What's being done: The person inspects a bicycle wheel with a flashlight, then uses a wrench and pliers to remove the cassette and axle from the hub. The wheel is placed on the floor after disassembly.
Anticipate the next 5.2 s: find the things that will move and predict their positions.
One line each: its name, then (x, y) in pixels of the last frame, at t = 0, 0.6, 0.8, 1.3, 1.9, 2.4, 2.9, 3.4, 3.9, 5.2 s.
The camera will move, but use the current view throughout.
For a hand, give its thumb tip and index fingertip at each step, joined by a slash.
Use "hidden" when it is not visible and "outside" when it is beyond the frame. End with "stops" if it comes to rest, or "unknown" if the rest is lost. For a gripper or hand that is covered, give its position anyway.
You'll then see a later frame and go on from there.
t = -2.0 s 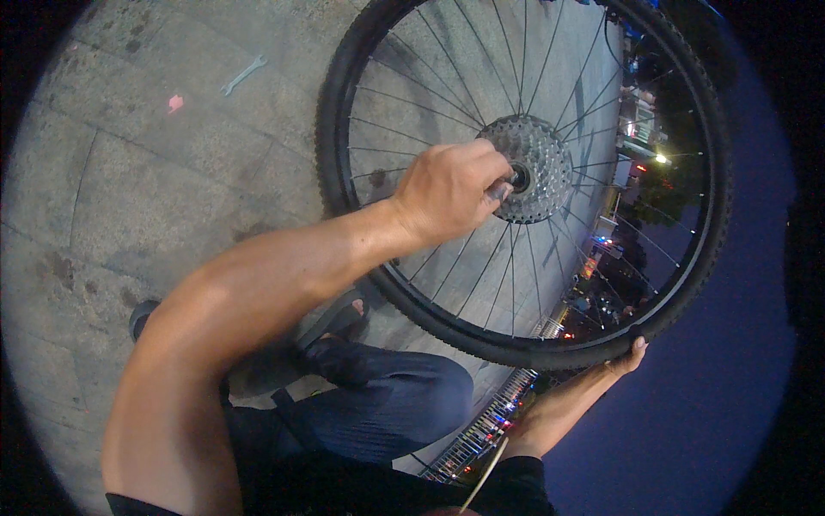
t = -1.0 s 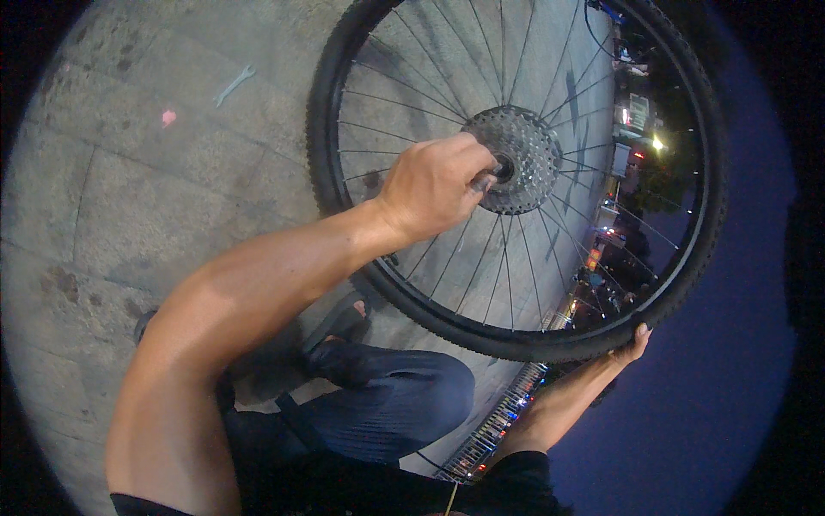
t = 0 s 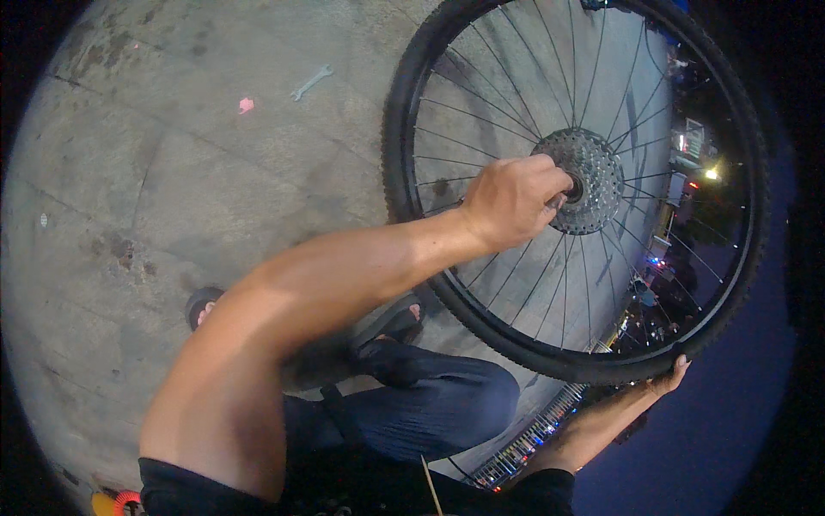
bicycle wheel with black tire and cassette: (575, 179) (572, 178) (569, 177) (568, 179) (568, 179) (572, 178) (571, 180) (567, 188) (476, 128) (405, 131)
left hand: (560, 203)/(562, 189) (321, 104)/(310, 89) (292, 106)/(282, 94) (295, 87)/(290, 81) (332, 99)/(323, 81) (382, 156)/(369, 134) (397, 167)/(369, 148) (410, 165)/(373, 147) (220, 101)/(173, 98) (186, 101)/(145, 80)
right hand: (683, 358)/(689, 327) (678, 359)/(688, 326) (678, 359)/(689, 327) (677, 359)/(689, 327) (677, 359)/(689, 328) (676, 351)/(684, 320) (672, 347)/(679, 324) (670, 374)/(680, 344) (583, 297)/(593, 269) (493, 267)/(500, 245)

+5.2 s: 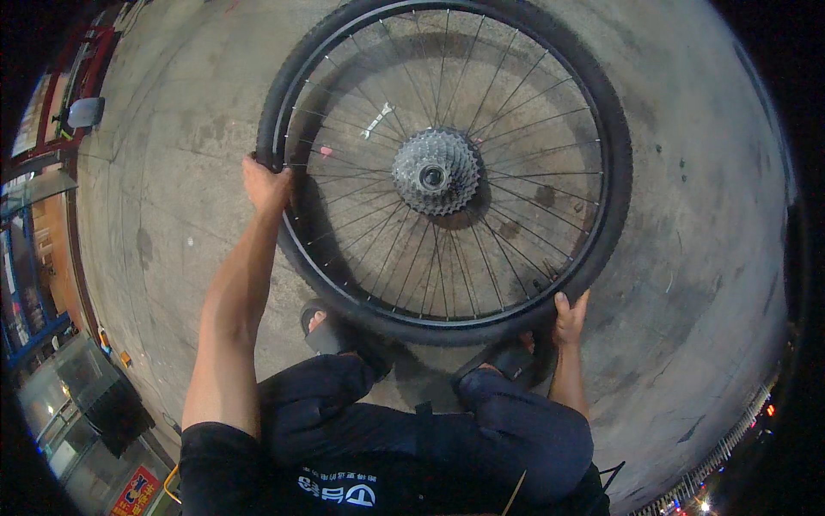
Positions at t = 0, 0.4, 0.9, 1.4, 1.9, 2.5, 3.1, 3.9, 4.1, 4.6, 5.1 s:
bicycle wheel with black tire and cassette: (441, 170) (442, 170) (441, 170) (456, 173) (445, 174) (444, 173) (446, 173) (448, 173) (449, 172) (449, 170) (424, 177)
right hand: (559, 294)/(577, 271) (565, 291)/(580, 272) (569, 290)/(587, 273) (578, 293)/(586, 277) (579, 295)/(584, 279) (576, 292)/(581, 275) (577, 292)/(592, 280) (581, 291)/(588, 276) (588, 291)/(604, 280) (466, 197)/(461, 181) (445, 185)/(449, 172)

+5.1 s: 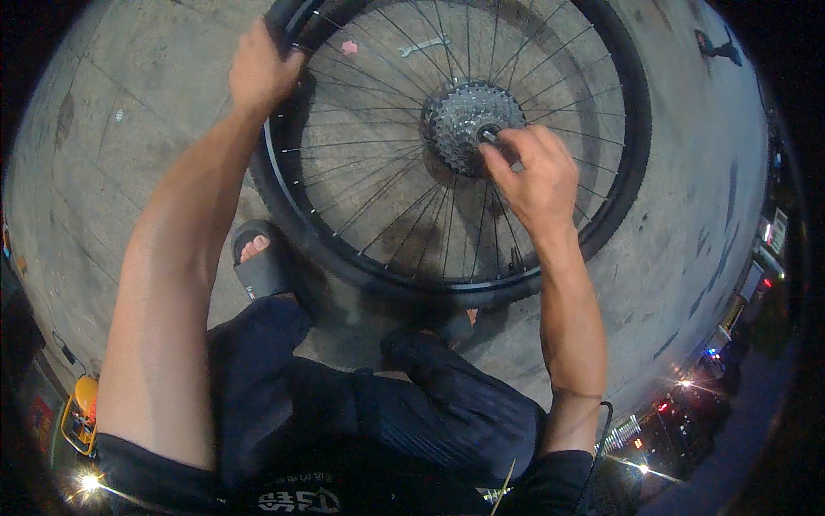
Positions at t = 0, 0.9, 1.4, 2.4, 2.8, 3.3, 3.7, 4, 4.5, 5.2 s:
bicycle wheel with black tire and cassette: (464, 129) (462, 128) (455, 125) (459, 125) (450, 119) (447, 123) (459, 129) stops
left hand: (296, 52)/(261, 22) (286, 51)/(247, 25) (257, 28)/(258, 49) (258, 43)/(247, 70) (250, 50)/(242, 75) (248, 52)/(240, 78) stops
right hand: (493, 150)/(507, 140) (490, 147)/(500, 139) (490, 148)/(503, 143) (492, 140)/(495, 123) (516, 153)/(527, 132) (634, 198)/(651, 201) (616, 200)/(620, 205) stops

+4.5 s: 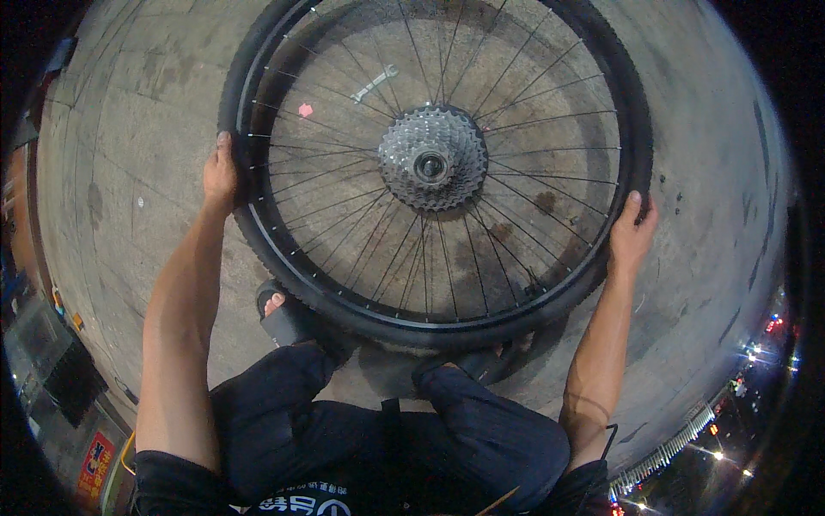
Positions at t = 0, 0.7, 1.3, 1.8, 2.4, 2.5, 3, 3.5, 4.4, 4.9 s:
bicycle wheel with black tire and cassette: (433, 159) (434, 156) (438, 157) (449, 159) (496, 210) (495, 250) hidden hidden (721, 120) (637, 60)
left hand: (224, 133)/(233, 147) (224, 132)/(233, 147) (240, 109)/(223, 116) (421, 156)/(387, 152) (302, 114)/(282, 127) (245, 111)/(244, 123) outside/(351, 22) unknown
right hand: (634, 192)/(647, 197) (633, 192)/(647, 194) (633, 212)/(629, 210) (627, 215)/(611, 209) (734, 312)/(726, 251) unknown

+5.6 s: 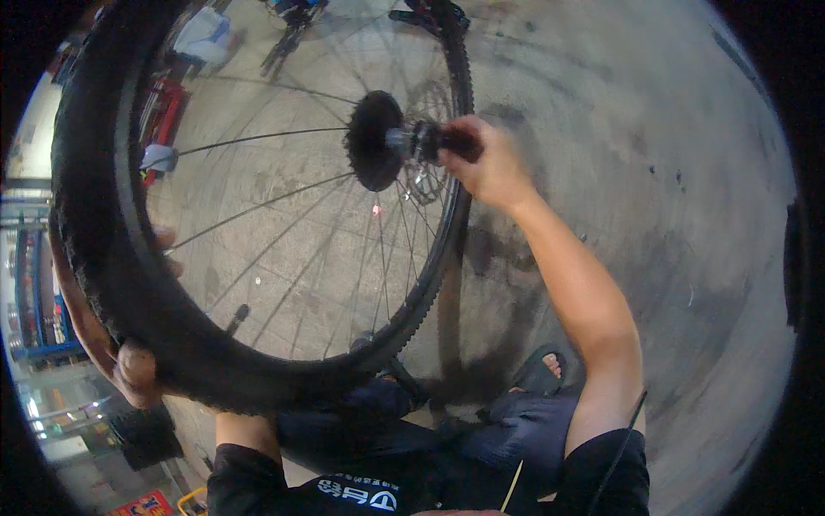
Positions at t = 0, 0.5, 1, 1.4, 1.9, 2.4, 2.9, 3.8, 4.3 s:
bicycle wheel with black tire and cassette: (342, 148) (365, 150) (368, 148) (297, 171) (285, 170) (282, 186) stops
left hand: (147, 306)/(103, 226) (208, 334)/(118, 182) (223, 349)/(120, 195) (151, 341)/(81, 220) (114, 239)/(118, 245) (115, 286)/(128, 279) (113, 283)/(127, 273) (111, 280)/(126, 275) (110, 277)/(125, 272)
right hand: (440, 153)/(442, 132) (477, 146)/(480, 129) (476, 147)/(479, 134) (457, 149)/(464, 131) (360, 163)/(357, 145) (328, 192)/(328, 169) (330, 187)/(329, 166) (336, 181)/(334, 162) (337, 179)/(337, 160)

